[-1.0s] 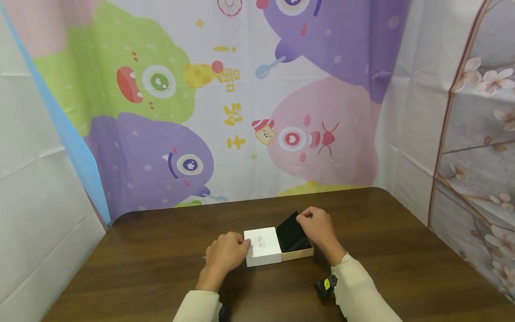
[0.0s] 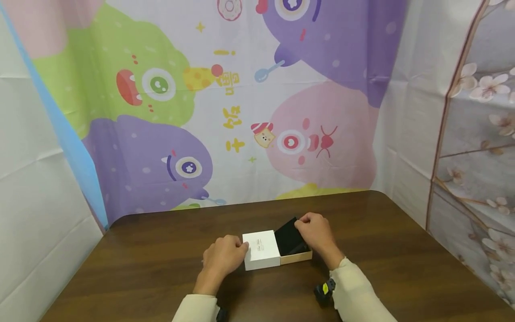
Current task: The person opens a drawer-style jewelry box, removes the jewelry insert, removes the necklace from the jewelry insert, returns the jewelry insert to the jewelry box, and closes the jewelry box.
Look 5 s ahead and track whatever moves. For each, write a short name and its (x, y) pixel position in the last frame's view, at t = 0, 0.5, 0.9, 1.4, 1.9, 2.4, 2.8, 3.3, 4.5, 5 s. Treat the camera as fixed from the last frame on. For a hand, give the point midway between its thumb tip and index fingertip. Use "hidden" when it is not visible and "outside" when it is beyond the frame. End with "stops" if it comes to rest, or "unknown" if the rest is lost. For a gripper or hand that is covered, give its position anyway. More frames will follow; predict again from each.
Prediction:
right hand: (293, 220) (294, 221) (296, 224) (297, 227) (297, 229) (297, 230) (297, 230) stops

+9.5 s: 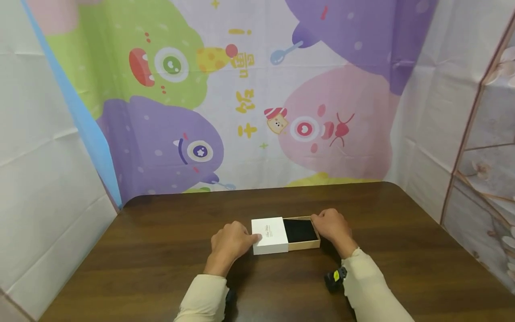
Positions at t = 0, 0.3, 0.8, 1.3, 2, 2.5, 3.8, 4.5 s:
right hand: (311, 220) (310, 221) (309, 221) (308, 221) (305, 223) (304, 222) (300, 222) (298, 223)

